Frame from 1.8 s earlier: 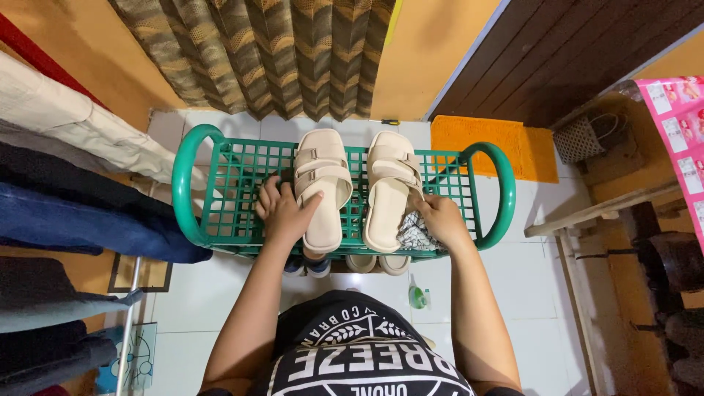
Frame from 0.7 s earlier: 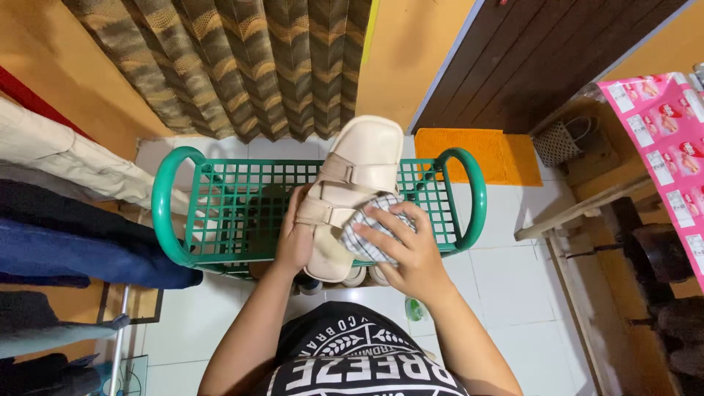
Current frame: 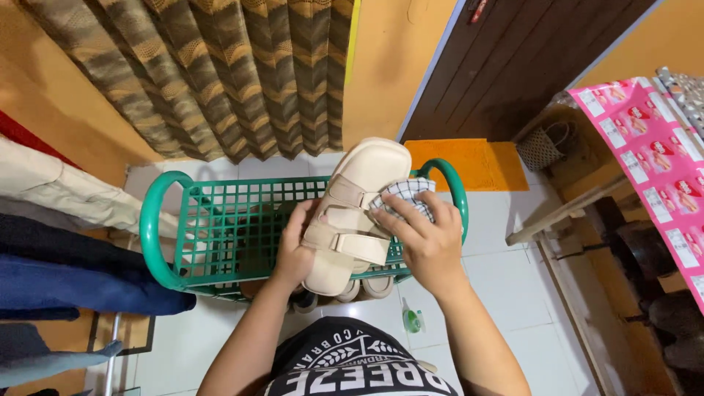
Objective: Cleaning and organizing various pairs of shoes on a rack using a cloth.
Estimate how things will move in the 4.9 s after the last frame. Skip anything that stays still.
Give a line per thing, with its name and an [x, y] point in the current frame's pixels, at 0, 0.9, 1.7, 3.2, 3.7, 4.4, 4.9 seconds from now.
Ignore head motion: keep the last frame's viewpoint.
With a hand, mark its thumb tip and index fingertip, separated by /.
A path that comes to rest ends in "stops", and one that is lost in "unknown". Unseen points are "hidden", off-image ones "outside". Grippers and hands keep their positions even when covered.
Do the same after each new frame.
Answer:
cream two-strap slide sandal: [352, 215] [367, 214] [367, 243] [370, 225] [366, 217] [306, 174] [326, 177]
checkered cloth: [405, 199] [442, 178] [409, 189] [432, 177] [428, 203] [354, 249] [333, 229]
left hand: [324, 223]/[323, 204] [353, 239]/[333, 196] [360, 248]/[357, 211] [355, 245]/[336, 204] [342, 229]/[334, 203] [301, 200]/[283, 179] [302, 216]/[318, 194]
right hand: [408, 229]/[377, 208] [437, 203]/[412, 187] [394, 232]/[371, 213] [446, 203]/[420, 181] [423, 214]/[430, 188] [366, 271]/[349, 248] [335, 265]/[331, 233]

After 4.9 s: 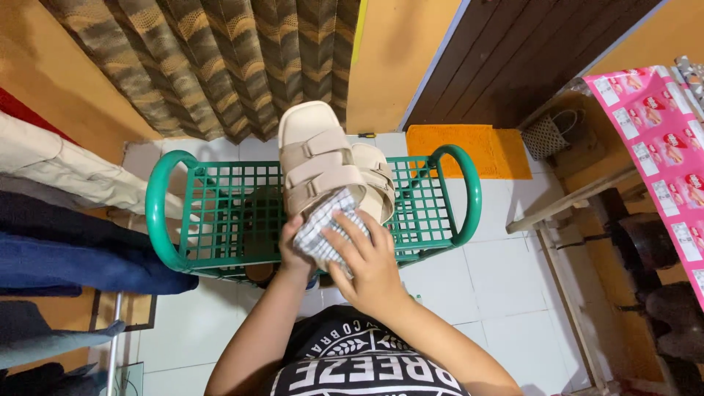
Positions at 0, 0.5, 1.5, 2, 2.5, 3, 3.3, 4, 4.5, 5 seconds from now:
cream two-strap slide sandal: [319, 176] [340, 188] [288, 171] [279, 174] [283, 189] [306, 194] [281, 189] [318, 207] [333, 211] [324, 211]
checkered cloth: [328, 227] [346, 185] [333, 232] [314, 221] [334, 256] [349, 242] [336, 248] [380, 224] [356, 231] [251, 220]
left hand: [298, 217]/[313, 193] [300, 214]/[313, 185] [276, 203]/[270, 173] [290, 204]/[259, 177] [249, 209]/[274, 184] [284, 211]/[309, 199] [226, 214]/[269, 186] [313, 220]/[287, 189] [316, 227]/[294, 194] [275, 229]/[250, 198]
right hand: [332, 262]/[325, 230] [346, 217]/[352, 185] [344, 243]/[332, 217] [318, 250]/[302, 225] [337, 272]/[329, 266] [356, 254]/[348, 233] [347, 267]/[337, 248] [388, 236]/[391, 214] [365, 244]/[365, 221] [319, 250]/[312, 230]

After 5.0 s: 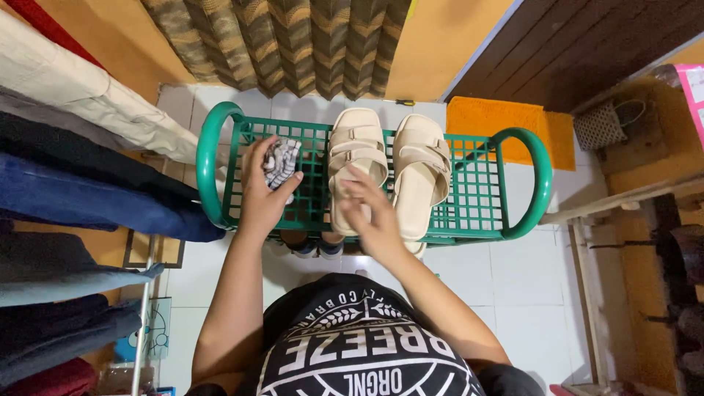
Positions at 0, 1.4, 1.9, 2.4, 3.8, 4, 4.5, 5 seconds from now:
cream two-strap slide sandal: [356, 165] [355, 172] [371, 162] [379, 165] [373, 185] [370, 177] [360, 171] [361, 171]
cream two-strap slide sandal: [419, 176] [424, 168] [443, 163] [464, 157] [428, 172] [423, 164] [410, 151] [408, 154]
checkered cloth: [280, 163] [323, 92] stops
left hand: [300, 176]/[278, 138] [376, 240]/[348, 180] [378, 235]/[354, 178] [389, 242]/[364, 191] [391, 238]/[366, 196] [387, 235]/[363, 193] [385, 228]/[364, 202] [387, 220]/[361, 189]
right hand: [345, 206]/[341, 184] [391, 226]/[436, 197] [399, 227]/[451, 204] [410, 232]/[466, 205] [408, 228]/[439, 202] [404, 224]/[435, 198] [397, 209]/[423, 183] [395, 204]/[419, 179]

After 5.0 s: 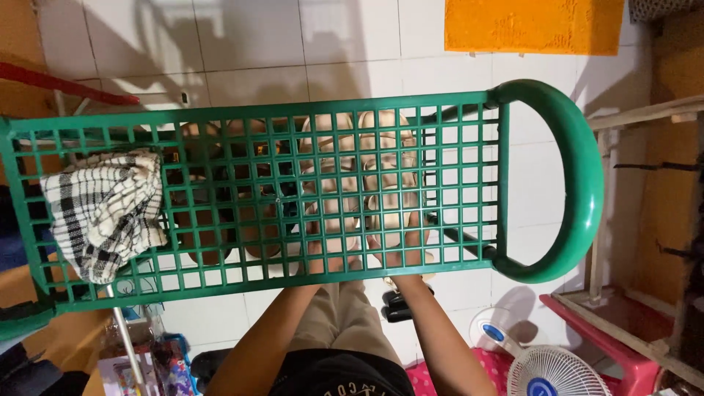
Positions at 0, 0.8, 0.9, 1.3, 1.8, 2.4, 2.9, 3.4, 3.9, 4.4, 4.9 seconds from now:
cream two-strap slide sandal: [330, 185] [330, 188] [328, 181] [294, 194] stops
cream two-strap slide sandal: [388, 181] [384, 182] [382, 175] [355, 179] stops
left hand: [358, 248]/[327, 209] [359, 245]/[327, 211] [358, 246]/[328, 218] [349, 250]/[331, 220] [359, 294]/[339, 246] [362, 338]/[359, 272] outside/[415, 346] outside outside outside outside
right hand: [366, 238]/[402, 210] [367, 241]/[411, 209] [368, 238]/[411, 205] [375, 242]/[407, 215] [370, 299]/[398, 259] [375, 342]/[423, 307] outside outside outside outside outside

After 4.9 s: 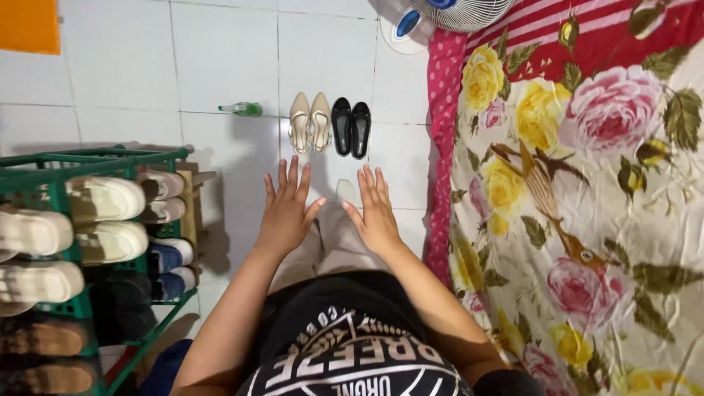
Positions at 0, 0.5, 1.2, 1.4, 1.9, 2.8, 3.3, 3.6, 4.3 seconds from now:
beige pointed slingback heel: [299, 122] [299, 122] [299, 122] [299, 122] [289, 118] [286, 84] [196, 24] outside hidden
beige pointed slingback heel: [321, 121] [321, 121] [321, 121] [321, 121] [303, 116] [315, 81] outside outside hidden
left hand: [323, 203]/[303, 166] [304, 196]/[301, 182] [281, 193]/[279, 187] [288, 189]/[279, 181] [295, 194]/[294, 185] [296, 192]/[289, 166] [275, 184]/[262, 154] [204, 194]/[179, 156] outside
right hand: [345, 206]/[362, 172] [337, 208]/[342, 195] [322, 193]/[330, 186] [318, 189]/[331, 178] [319, 196]/[326, 182] [340, 187]/[341, 169] [331, 171]/[336, 143] [277, 166]/[273, 132] outside

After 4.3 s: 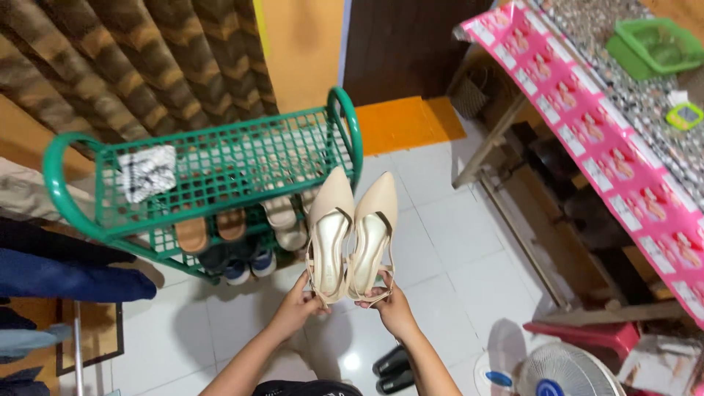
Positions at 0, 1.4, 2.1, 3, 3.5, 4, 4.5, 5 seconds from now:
beige pointed slingback heel: [330, 233] [304, 101] [303, 109] [368, 62] [368, 62] [368, 62] [368, 62] hidden
beige pointed slingback heel: [373, 235] [344, 103] [342, 111] [405, 55] [405, 55] [405, 55] [405, 55] hidden
left hand: [322, 298]/[316, 266] [313, 176]/[295, 163] [307, 181]/[295, 172] [302, 173]/[294, 165] [356, 165]/[357, 151] [429, 206]/[439, 181] [477, 280]/[487, 240] [481, 308]/[493, 272]
right hand: [371, 300]/[374, 269] [359, 166]/[353, 152] [359, 175]/[353, 174] [363, 161]/[365, 159] [392, 164]/[395, 156] [450, 206]/[463, 195] [483, 282]/[506, 269] [492, 315]/[517, 306]

